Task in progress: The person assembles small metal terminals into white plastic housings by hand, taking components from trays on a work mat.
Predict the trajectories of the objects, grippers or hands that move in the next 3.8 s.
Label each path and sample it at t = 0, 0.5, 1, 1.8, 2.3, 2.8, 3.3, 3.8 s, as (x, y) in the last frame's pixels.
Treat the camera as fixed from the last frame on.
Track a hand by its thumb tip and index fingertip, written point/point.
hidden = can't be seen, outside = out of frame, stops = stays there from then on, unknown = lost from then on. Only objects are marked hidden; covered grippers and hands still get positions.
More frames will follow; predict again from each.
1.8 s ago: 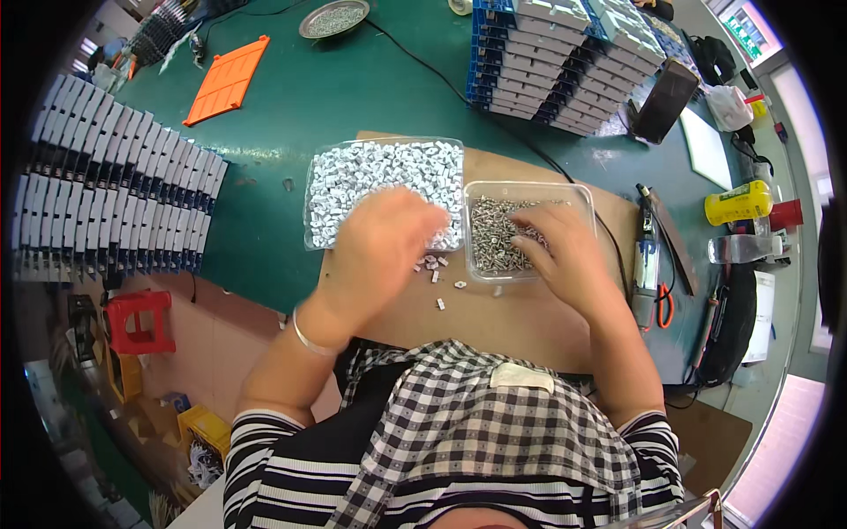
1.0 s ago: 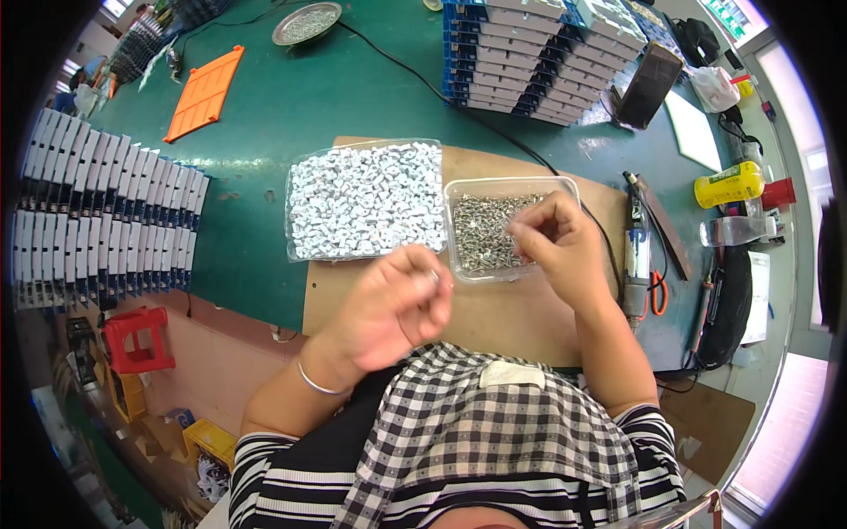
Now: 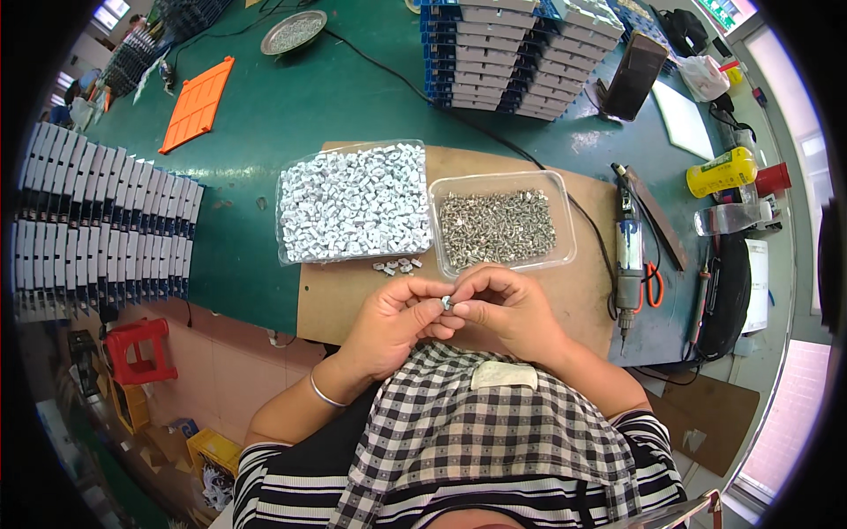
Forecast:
small white plastic housing: (446, 303) (449, 306) (426, 313) (437, 301) (438, 297) (440, 298) (457, 314) (441, 316)
left hand: (434, 301)/(447, 288) (434, 309)/(446, 290) (414, 300)/(433, 301) (427, 300)/(443, 290) (428, 298)/(434, 287) (433, 301)/(436, 286) (444, 316)/(449, 307) (380, 207)/(367, 174)
right hand: (458, 306)/(459, 301) (458, 312)/(464, 301) (493, 238)/(489, 225) (508, 227)/(503, 217) (461, 300)/(459, 293) (453, 307)/(451, 300) (454, 316)/(463, 304) (500, 229)/(498, 212)

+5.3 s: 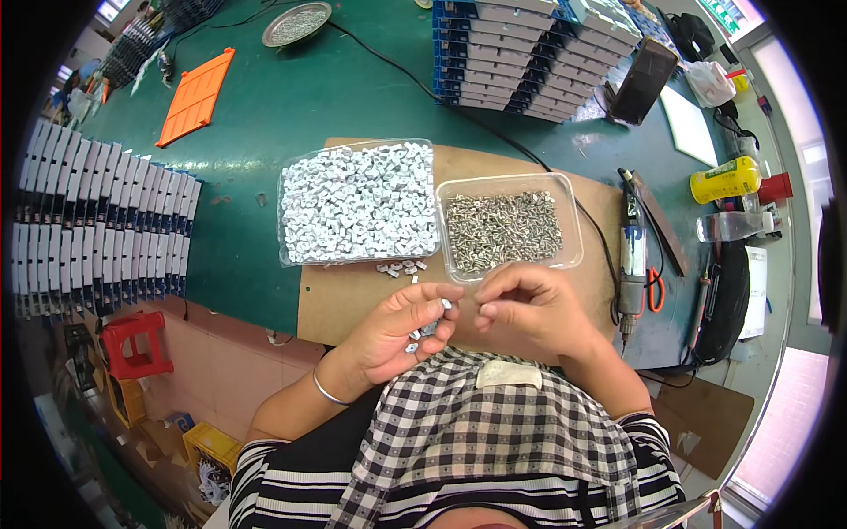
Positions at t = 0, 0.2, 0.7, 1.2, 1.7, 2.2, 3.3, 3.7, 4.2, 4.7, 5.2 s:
handful of white plastic housings: (423, 331) (424, 335) (424, 337) (402, 319) (381, 302) (419, 330) (430, 327) (421, 323) (432, 327) (430, 330) (420, 300)
left hand: (435, 300)/(455, 292) (436, 302)/(455, 294) (441, 296)/(454, 305) (443, 301)/(449, 320) (382, 270)/(407, 260) (421, 290)/(439, 299) (430, 283)/(450, 304) (432, 282)/(454, 273) (441, 290)/(455, 293) (439, 289)/(444, 300) (446, 290)/(449, 306)
right hand: (486, 309)/(483, 296) (477, 316)/(472, 307) (460, 319)/(458, 311) (458, 322)/(457, 314) (481, 307)/(474, 289) (502, 230)/(499, 219) (454, 320)/(454, 309) (472, 305)/(470, 294) (468, 311)/(468, 300) (460, 317)/(461, 307) (456, 314)/(461, 305)

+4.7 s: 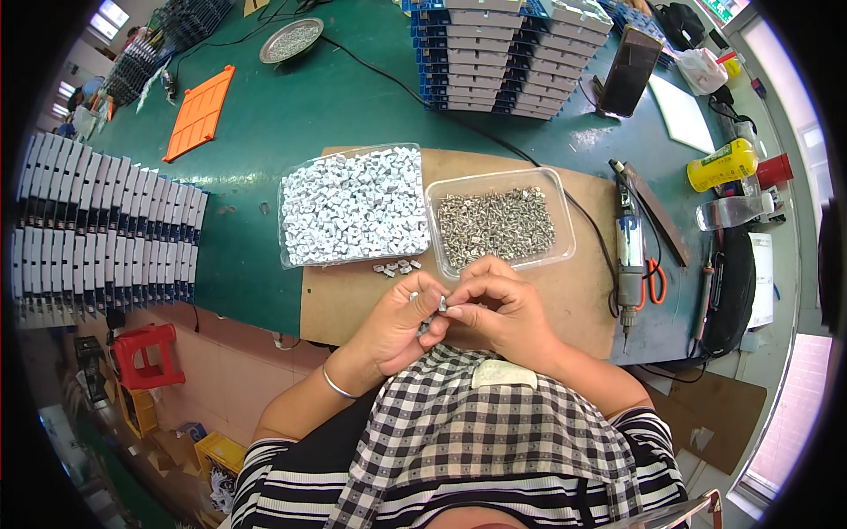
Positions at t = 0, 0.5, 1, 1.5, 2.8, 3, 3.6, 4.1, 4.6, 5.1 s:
handful of white plastic housings: (425, 327) (414, 298) (395, 316) (422, 323) (424, 324) (423, 316) (421, 311) (412, 315) (426, 329) (427, 326)
left hand: (432, 286)/(437, 297) (439, 288)/(443, 303) (408, 277)/(423, 273) (432, 288)/(443, 280) (434, 284)/(442, 288) (432, 282)/(442, 277) (444, 311)/(450, 297) (415, 284)/(437, 271) (435, 296)/(451, 291) (436, 290)/(450, 286)
right hand: (454, 313)/(454, 304) (451, 311)/(455, 301) (495, 251)/(495, 236) (489, 222)/(493, 216) (453, 312)/(451, 305) (453, 304)/(454, 292) (457, 310)/(465, 299) (499, 225)/(500, 206) (500, 207)/(505, 202) (470, 298)/(466, 291)

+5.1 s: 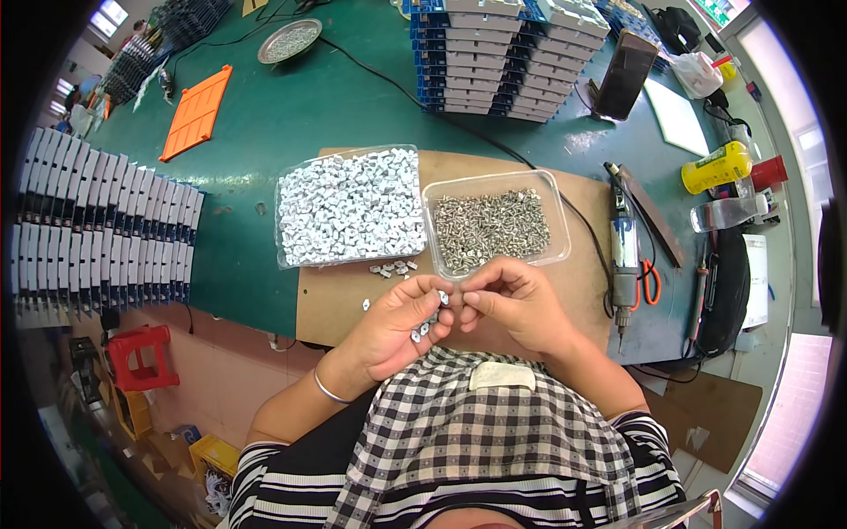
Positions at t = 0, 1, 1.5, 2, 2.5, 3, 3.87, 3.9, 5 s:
left hand: (432, 291)/(446, 287) (426, 289)/(441, 289) (419, 286)/(443, 279) (427, 294)/(444, 290) (430, 293)/(437, 295) (444, 306)/(441, 313) (418, 290)/(441, 283) (418, 291)/(441, 286) (423, 299)/(448, 327)
right hand: (467, 298)/(462, 292) (461, 295)/(465, 284) (486, 227)/(485, 221) (505, 205)/(509, 202) (464, 303)/(461, 299) (448, 312)/(452, 304) (505, 222)/(503, 215) (506, 222)/(504, 215) (451, 318)/(449, 311)

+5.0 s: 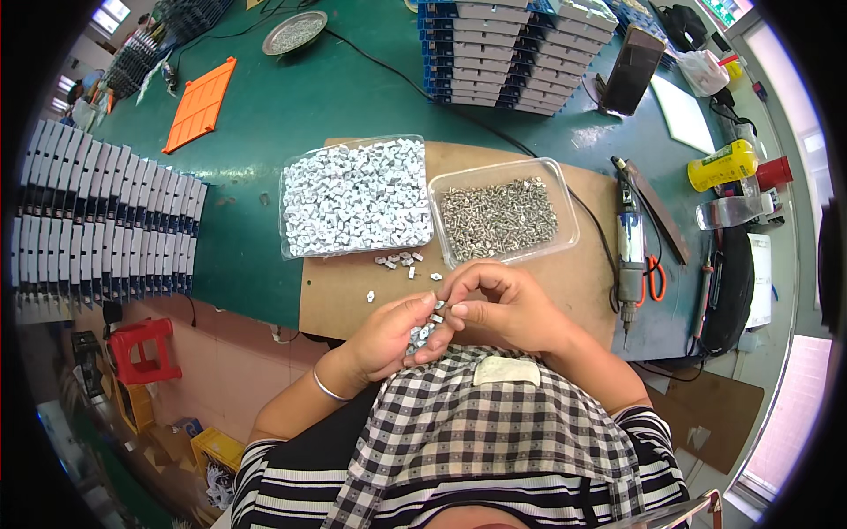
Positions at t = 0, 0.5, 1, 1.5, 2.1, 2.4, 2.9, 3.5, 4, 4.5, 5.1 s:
handful of white plastic housings: (422, 333) (424, 344) (409, 329) (395, 313) (418, 321) (421, 326) (419, 327) hidden hidden (410, 320) (417, 326)
left hand: (428, 291)/(453, 320) (441, 309)/(453, 333) (450, 328)/(453, 348) (400, 279)/(420, 265) (422, 279)/(436, 266) (435, 288)/(443, 281) (438, 294)/(438, 284) (438, 293)/(444, 284) (426, 283)/(437, 274) (411, 282)/(430, 275) (436, 296)/(446, 284)
right hand: (456, 310)/(454, 303) (455, 320)/(458, 310) (454, 339)/(456, 325) (501, 229)/(494, 208) (510, 216)/(510, 206) (468, 287)/(465, 278) (462, 297)/(463, 292) (454, 298)/(458, 290) (452, 290)/(460, 279) (492, 225)/(489, 215) (511, 210)/(509, 200)

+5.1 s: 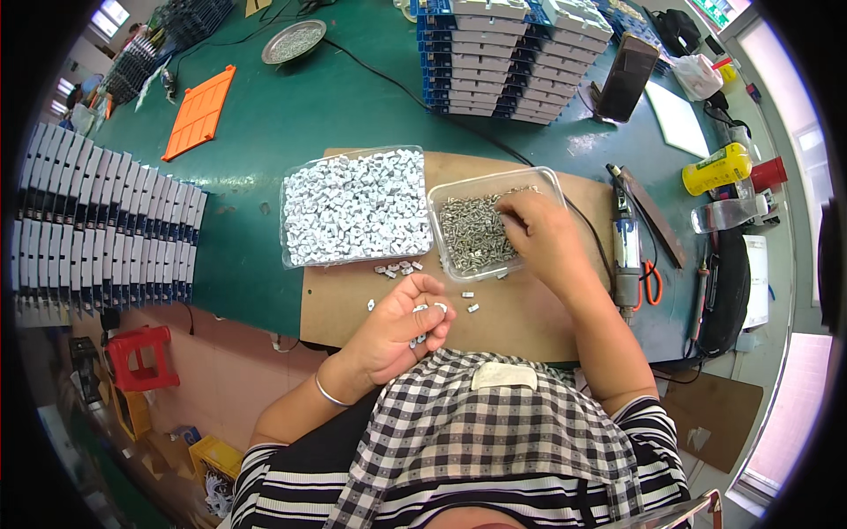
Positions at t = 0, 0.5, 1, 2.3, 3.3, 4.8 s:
small white plastic housing: (441, 308) (440, 298) (445, 303) (464, 303) stops
right hand: (510, 218)/(508, 209) (480, 287)/(477, 275) (455, 316)/(456, 304) (504, 212)/(508, 207) (452, 305)/(454, 300) (503, 218)/(502, 208)

